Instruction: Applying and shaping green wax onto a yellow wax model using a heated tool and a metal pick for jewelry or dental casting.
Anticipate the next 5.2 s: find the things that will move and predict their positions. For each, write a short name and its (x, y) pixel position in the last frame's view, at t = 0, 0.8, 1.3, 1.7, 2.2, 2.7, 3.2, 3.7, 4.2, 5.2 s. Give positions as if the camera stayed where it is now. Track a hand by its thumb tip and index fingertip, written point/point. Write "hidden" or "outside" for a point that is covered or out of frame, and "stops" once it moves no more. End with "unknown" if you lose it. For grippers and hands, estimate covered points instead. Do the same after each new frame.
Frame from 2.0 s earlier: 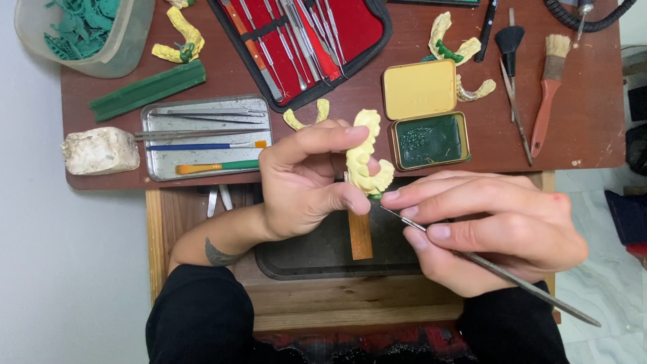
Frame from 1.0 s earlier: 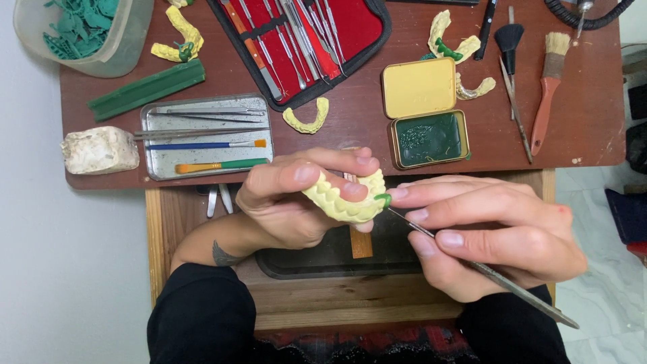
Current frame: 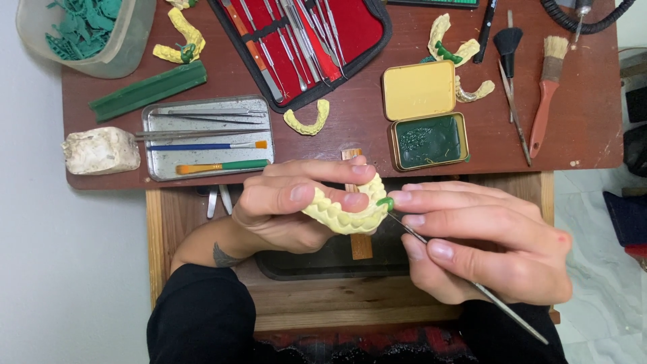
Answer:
yellow dental model with one green wax tooth: (350, 215) (350, 203) (349, 210) (349, 214) (353, 205) (358, 196) (356, 196) (370, 171) stops
steel scalpel with flat handle: (468, 279) (442, 260) (448, 268) (450, 275) (477, 276) (488, 271) (487, 272) (481, 266) (481, 256) (478, 260)
left hand: (351, 210)/(308, 191) (363, 221)/(332, 166) (367, 218)/(349, 189) (362, 221)/(307, 179) (369, 219)/(313, 174) (371, 215)/(324, 167) (369, 217)/(322, 166) (367, 193)/(348, 135) (368, 191)/(352, 132) (368, 199)/(343, 136)
right hand: (405, 238)/(434, 246) (397, 234)/(426, 240) (404, 245)/(433, 248) (401, 244)/(430, 253) (412, 236)/(445, 244) (410, 229)/(443, 236) (413, 230)/(446, 238) (417, 233)/(453, 239) (416, 220)/(450, 228) (412, 222)/(446, 233)

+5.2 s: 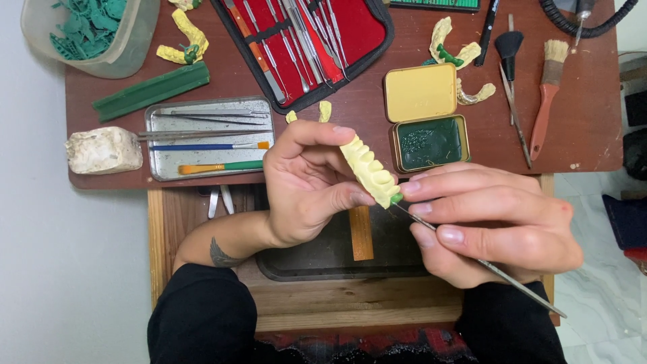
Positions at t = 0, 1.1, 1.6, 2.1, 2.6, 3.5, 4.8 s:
yellow dental model with one green wax tooth: (371, 173) (389, 174) (400, 171) (397, 170) (396, 170) (392, 168) (386, 167)
steel scalpel with flat handle: (479, 260) (478, 245) (475, 254) (486, 249) (485, 254) (484, 260) (490, 258)
left hand: (370, 199)/(346, 137) (371, 182)/(368, 152) (396, 227)/(381, 165) (398, 233)/(377, 176) (400, 232)/(377, 179) (398, 226)/(378, 184) (397, 219)/(376, 191)

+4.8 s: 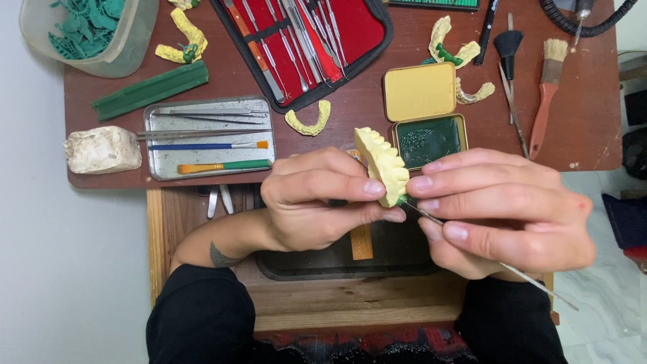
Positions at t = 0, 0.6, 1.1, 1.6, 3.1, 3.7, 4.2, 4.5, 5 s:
yellow dental model with one green wax tooth: (385, 167) (384, 169) (394, 175) (396, 182) (397, 179) (394, 193) (396, 198) (404, 203) (401, 213)
steel scalpel with flat handle: (489, 257) (488, 257) (496, 246) (490, 252) (486, 232) (465, 224) (501, 197) (509, 195) (505, 203)
left hand: (396, 219)/(375, 191) (395, 222)/(373, 193) (396, 239)/(378, 178) (388, 244)/(385, 174) (387, 233)/(383, 166) (377, 254)/(379, 176) (359, 210)/(361, 192) (358, 212)/(360, 193) (380, 225)/(362, 197)
right hand: (415, 225)/(442, 233) (417, 226)/(444, 236) (426, 216)/(458, 225) (420, 225)/(448, 231) (426, 203)/(461, 210) (423, 206)/(461, 211) (408, 212)/(445, 187) (422, 224)/(448, 191) (418, 243)/(456, 208)

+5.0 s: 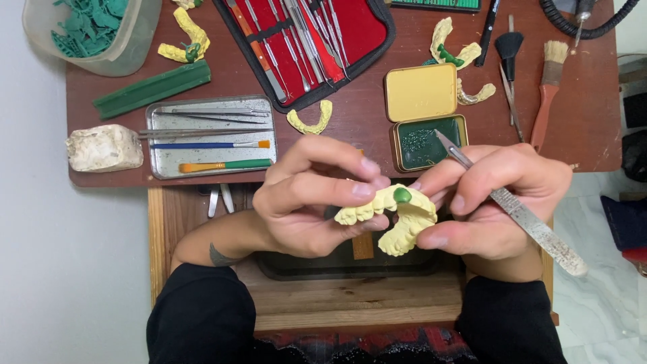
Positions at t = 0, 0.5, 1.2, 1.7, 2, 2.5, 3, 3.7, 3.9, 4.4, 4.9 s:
yellow dental model with one green wax tooth: (404, 210) (402, 241) (382, 241) (365, 242) (366, 241) (366, 239) (367, 238) (361, 239) (361, 243) (361, 246) (366, 237)
steel scalpel with flat handle: (508, 201) (514, 228) (516, 264) (514, 257) (509, 265) (504, 263) (504, 265) (484, 285) (485, 285) (502, 274) (527, 268)
left hand: (384, 222)/(366, 194) (380, 248)/(366, 200) (371, 230)/(367, 172) (371, 213)/(387, 171) (375, 213)/(398, 172) (380, 205)/(401, 172) (381, 204)/(402, 174) (382, 206)/(408, 182) (381, 213)/(408, 187) (384, 218)/(410, 188) (375, 221)/(399, 186)
right hand: (421, 241)/(459, 206) (433, 254)/(466, 227) (471, 235)/(522, 232) (430, 254)/(450, 245) (421, 258)/(446, 257) (416, 257)/(436, 254) (414, 253)/(435, 253) (417, 259)/(439, 265) (418, 263)/(437, 268) (415, 265)/(438, 265) (442, 263)/(479, 263)

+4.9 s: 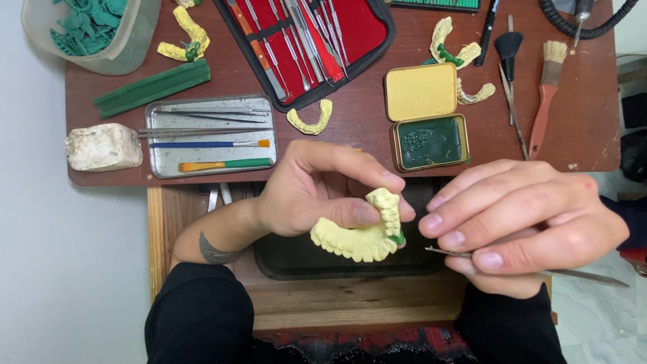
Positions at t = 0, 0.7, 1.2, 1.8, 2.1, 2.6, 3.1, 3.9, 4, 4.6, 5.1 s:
yellow dental model with one green wax tooth: (366, 238) (377, 218) (384, 203) (384, 215) (385, 217) (387, 216) (389, 215) (391, 217) (390, 219) (385, 221) (385, 225)
steel scalpel with flat handle: (526, 268) (509, 287) (496, 281) (481, 290) (480, 292) (469, 297) (463, 298) (468, 301) (469, 301) (479, 293) (477, 298)
left hand: (375, 222)/(398, 187) (369, 213)/(379, 189) (368, 214)/(359, 215) (369, 240)/(365, 247) (375, 243)/(376, 254) (383, 246)/(384, 254) (389, 247)/(390, 258) (390, 252)/(391, 259) (389, 252)/(388, 259) (379, 252)/(371, 255) (380, 257)/(371, 260)
right hand: (441, 263)/(478, 263) (428, 257)/(464, 268) (427, 242)/(463, 253) (416, 241)/(444, 254) (412, 240)/(441, 251) (406, 244)/(431, 249) (399, 242)/(424, 252) (405, 245)/(435, 261) (406, 244)/(435, 261) (413, 243)/(437, 256) (417, 249)/(440, 264)

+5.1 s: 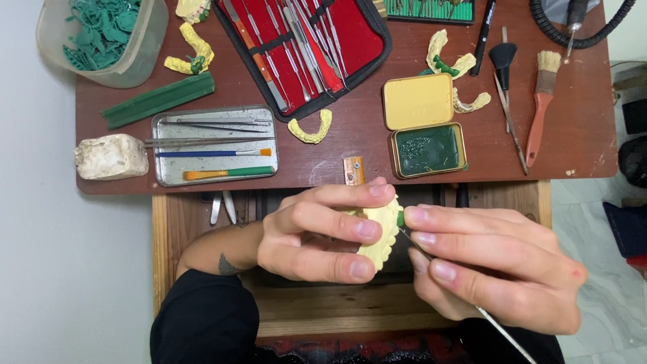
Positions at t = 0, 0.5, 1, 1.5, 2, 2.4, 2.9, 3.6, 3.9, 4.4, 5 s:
yellow dental model with one green wax tooth: (381, 230) (385, 222) (382, 226) (384, 225) (383, 228) (384, 225) (381, 225) (382, 224) (379, 220) (375, 217) (381, 215)
steel scalpel with flat handle: (470, 300) (475, 295) (473, 295) (475, 296) (481, 297) (476, 295) (476, 294) (472, 291) (483, 291) (509, 282) (516, 281)
left hand: (377, 261)/(367, 263) (378, 247)/(379, 257) (378, 254)/(376, 262) (379, 253)/(380, 260) (374, 256)/(373, 263) (376, 255)/(375, 259) (374, 255)/(367, 257) (375, 248)/(373, 252) (363, 241)/(359, 242) (368, 219)/(368, 201) (378, 214)/(380, 200)
right hand: (412, 253)/(435, 268) (408, 243)/(433, 255) (413, 246)/(438, 261) (411, 246)/(436, 258) (417, 249)/(440, 261) (410, 243)/(436, 258) (416, 249)/(437, 262) (409, 241)/(434, 255) (413, 244)/(436, 257) (409, 250)/(441, 254) (404, 242)/(437, 244)

